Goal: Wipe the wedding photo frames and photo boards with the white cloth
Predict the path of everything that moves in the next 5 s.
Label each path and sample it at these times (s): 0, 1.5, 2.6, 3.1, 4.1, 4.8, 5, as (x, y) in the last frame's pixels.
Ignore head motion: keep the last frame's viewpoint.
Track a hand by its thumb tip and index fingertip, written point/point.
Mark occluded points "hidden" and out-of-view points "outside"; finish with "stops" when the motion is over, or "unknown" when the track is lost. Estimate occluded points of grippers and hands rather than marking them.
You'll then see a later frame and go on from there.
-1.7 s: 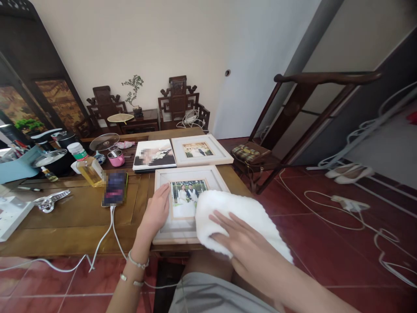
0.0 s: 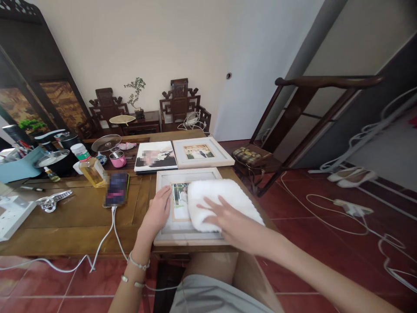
white cloth: (222, 204) (203, 192) (195, 221) (253, 221) (239, 225) (231, 191) (221, 178)
right hand: (230, 229)/(204, 227) (202, 209)/(182, 199) (184, 257)/(171, 242) (252, 251)/(229, 244) (231, 256)/(211, 246) (227, 208)/(210, 199) (219, 194)/(204, 186)

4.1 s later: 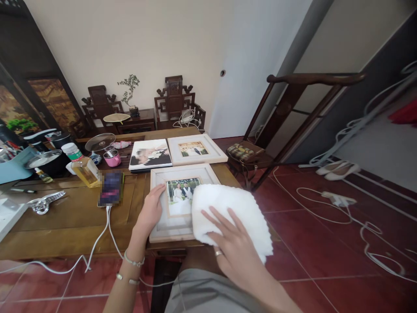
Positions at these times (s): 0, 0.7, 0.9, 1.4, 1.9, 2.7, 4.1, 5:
white cloth: (231, 219) (223, 187) (214, 175) (228, 154) (231, 192) (202, 164) (201, 167) (214, 155)
right hand: (223, 249)/(205, 241) (220, 204)/(204, 196) (212, 191)/(198, 183) (236, 175)/(217, 172) (248, 214)/(221, 206) (203, 177)/(188, 172) (199, 178)/(188, 177) (212, 164)/(200, 160)

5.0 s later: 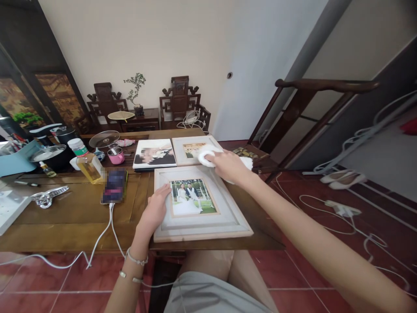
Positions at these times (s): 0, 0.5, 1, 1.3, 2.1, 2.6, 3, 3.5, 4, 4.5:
white cloth: (220, 157) (227, 165) (219, 176) (238, 208) (220, 214) (192, 178) (181, 179) (194, 212) (196, 212) (210, 176)
left hand: (161, 201)/(173, 189) (161, 201)/(173, 189) (161, 202)/(173, 189) (162, 201)/(173, 189) (161, 201)/(173, 188) (169, 194)/(169, 179) (167, 192)/(163, 177) (169, 193)/(169, 182) (169, 193)/(171, 182) (167, 196)/(173, 187)
right hand: (218, 166)/(205, 162) (228, 170)/(213, 168) (230, 194)/(210, 189) (260, 235)/(232, 228) (233, 240)/(201, 237) (193, 195)/(176, 187) (174, 198)/(162, 193) (192, 238)/(177, 236) (186, 238)/(178, 234) (209, 192)/(192, 187)

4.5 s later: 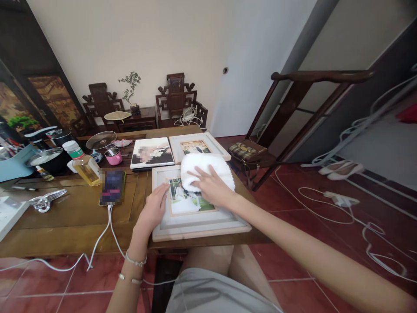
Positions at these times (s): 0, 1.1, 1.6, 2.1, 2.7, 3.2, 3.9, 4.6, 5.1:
white cloth: (207, 173) (216, 162) (221, 226) (194, 175) (200, 186) (203, 214) (236, 199) stops
left hand: (165, 195)/(170, 186) (164, 196)/(171, 188) (162, 197)/(171, 188) (160, 198)/(171, 188) (160, 195)/(168, 183) (158, 193)/(158, 175) (159, 193)/(151, 179) (160, 193)/(151, 180) (160, 189)/(159, 194)
right hand: (207, 189)/(190, 185) (225, 180)/(203, 179) (240, 259)/(203, 253) (198, 195)/(178, 190) (202, 206)/(181, 197) (218, 240)/(192, 245) (251, 227)/(236, 230) (246, 226)/(237, 231) (246, 226)/(242, 236)

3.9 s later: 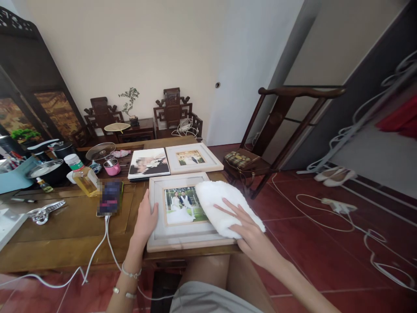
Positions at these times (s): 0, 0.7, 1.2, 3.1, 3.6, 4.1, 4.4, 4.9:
white cloth: (227, 208) (227, 207) (227, 206) (228, 216) stops
wooden frame with green garden wedding photo: (186, 205) (185, 206) (185, 205) (231, 143) (246, 122) (209, 152) (200, 157) (192, 158)
wooden frame with golden-toned wedding photo: (190, 158) (190, 158) (190, 158) (184, 156) (195, 152) (181, 204) (171, 214) (169, 218)
left hand: (156, 203)/(148, 190) (156, 203)/(148, 190) (156, 199)/(156, 204) (185, 164)/(184, 163) (174, 167)/(175, 164) (142, 239)/(143, 227) (130, 259)/(129, 243) (132, 260)/(131, 241)
right hand: (242, 236)/(228, 239) (237, 234)/(230, 240) (238, 235)/(233, 245) (274, 156)/(272, 147) (303, 137)/(299, 125) (241, 155)/(238, 149) (225, 160)/(224, 156) (217, 156)/(215, 157)

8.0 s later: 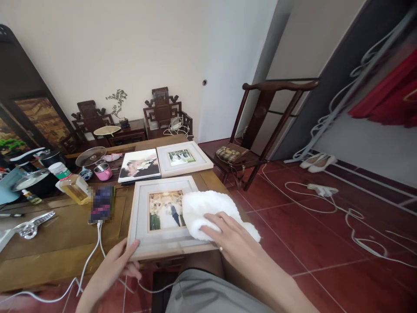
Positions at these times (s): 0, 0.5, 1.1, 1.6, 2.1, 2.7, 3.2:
white cloth: (215, 216) (213, 187) (196, 195) (191, 179) (186, 199) (185, 182) (186, 200)
left hand: (140, 241)/(140, 251) (140, 216)/(132, 204) (140, 216)/(149, 200) (143, 211)/(149, 198) (143, 212)/(149, 200) (143, 210)/(150, 200) (142, 210)/(149, 197)
right hand: (230, 241)/(201, 232) (227, 207)/(218, 214) (209, 204)/(198, 206) (207, 192)/(187, 188) (202, 214)/(184, 211) (197, 195)/(182, 185) (209, 216)/(198, 215)

